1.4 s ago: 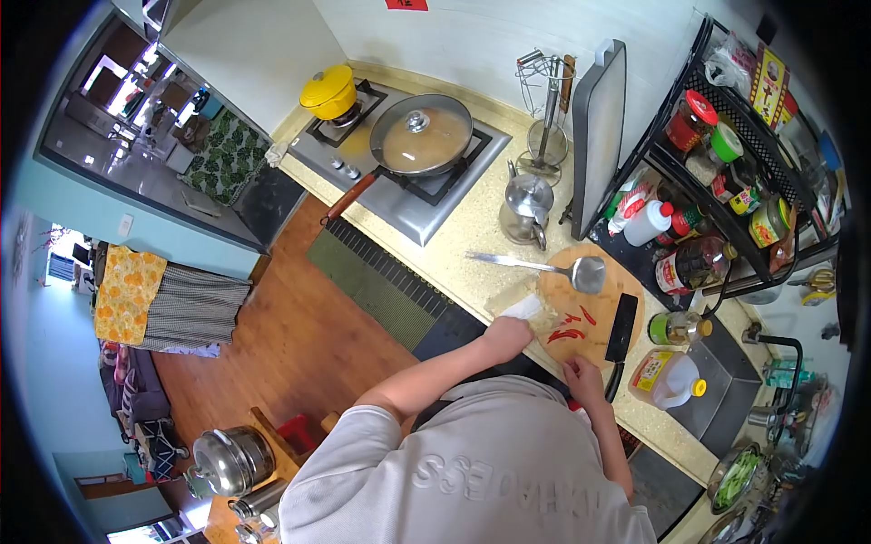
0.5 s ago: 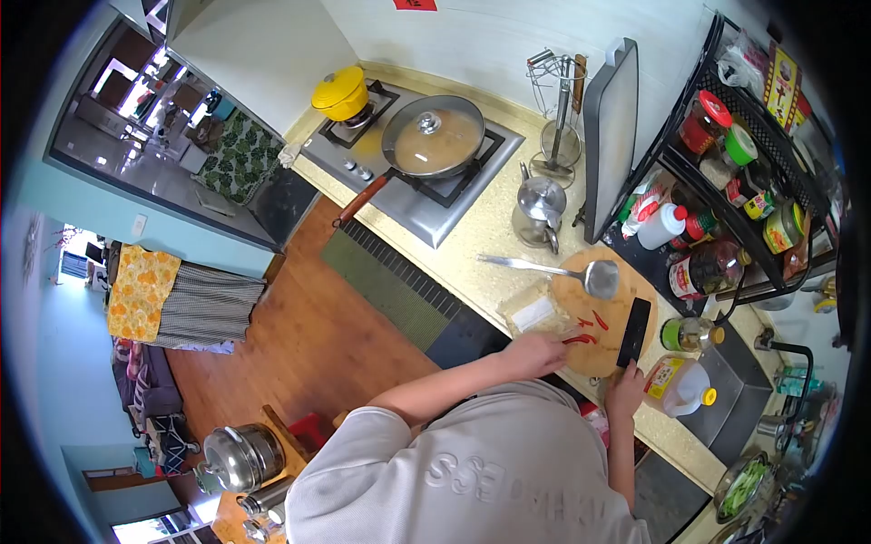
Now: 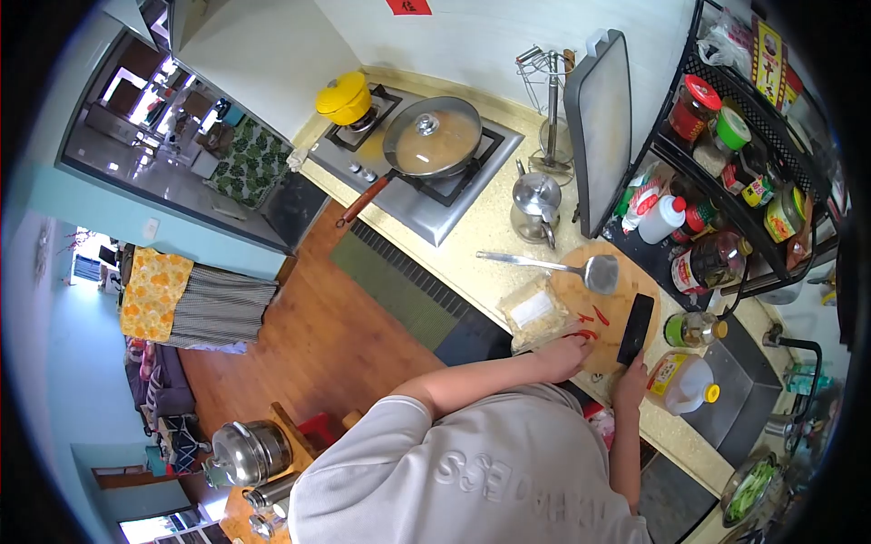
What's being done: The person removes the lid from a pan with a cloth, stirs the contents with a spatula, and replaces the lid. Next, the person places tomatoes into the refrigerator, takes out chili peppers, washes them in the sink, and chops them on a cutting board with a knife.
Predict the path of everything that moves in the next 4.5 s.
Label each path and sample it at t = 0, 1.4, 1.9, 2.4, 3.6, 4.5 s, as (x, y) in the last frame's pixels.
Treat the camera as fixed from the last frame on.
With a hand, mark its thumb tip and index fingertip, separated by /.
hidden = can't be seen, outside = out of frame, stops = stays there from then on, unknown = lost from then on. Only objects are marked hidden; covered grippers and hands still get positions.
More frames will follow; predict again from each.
black kitchen knife: (634, 336) (634, 349) (628, 346) (632, 362) (632, 349) (633, 346)
bunch of red chili peppers: (585, 332) (601, 335) (598, 333) (601, 332) (604, 335) (608, 336)
left hand: (579, 364)/(586, 353) (600, 334)/(609, 321) (595, 337)/(604, 323) (603, 340)/(609, 322) (606, 339)/(609, 330) (610, 344)/(611, 339)
right hand: (626, 371)/(641, 352) (619, 384)/(626, 379) (612, 383)/(620, 377) (613, 399)/(621, 391) (622, 387)/(622, 386) (624, 387)/(624, 383)

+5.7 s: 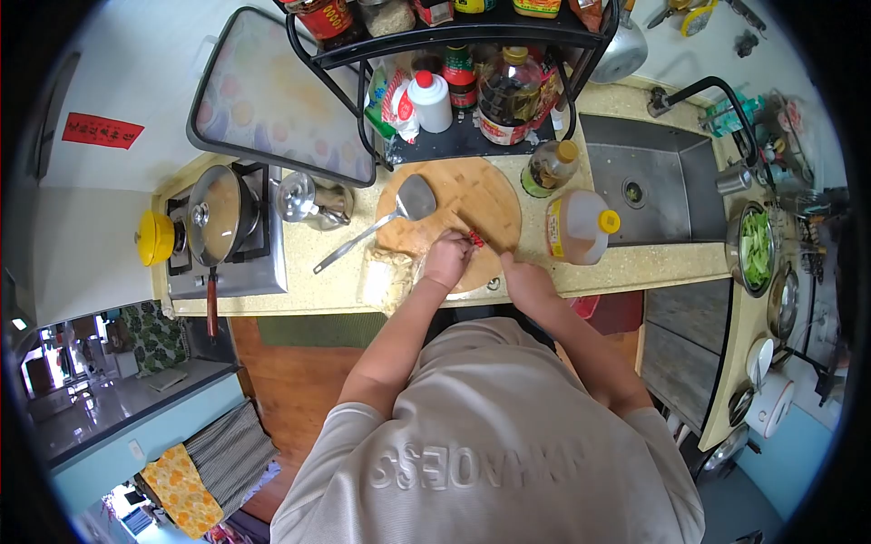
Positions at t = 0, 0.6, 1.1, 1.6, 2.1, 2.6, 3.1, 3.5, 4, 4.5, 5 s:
right hand: (513, 273)/(513, 267) (504, 265)/(505, 259) (507, 270)/(509, 263) (499, 268)/(501, 263) (506, 274)/(506, 268) (497, 270)/(499, 264) (500, 266)/(499, 256) stops

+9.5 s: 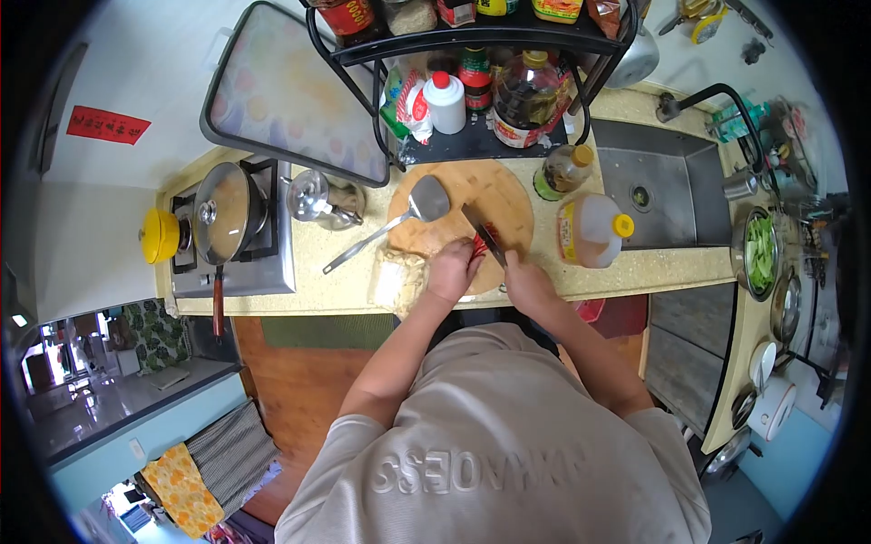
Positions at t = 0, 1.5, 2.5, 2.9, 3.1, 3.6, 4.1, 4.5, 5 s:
black kitchen knife: (486, 235) (481, 232) (480, 229) (471, 224) (479, 226) (478, 230) (478, 226) (500, 223) (481, 235)

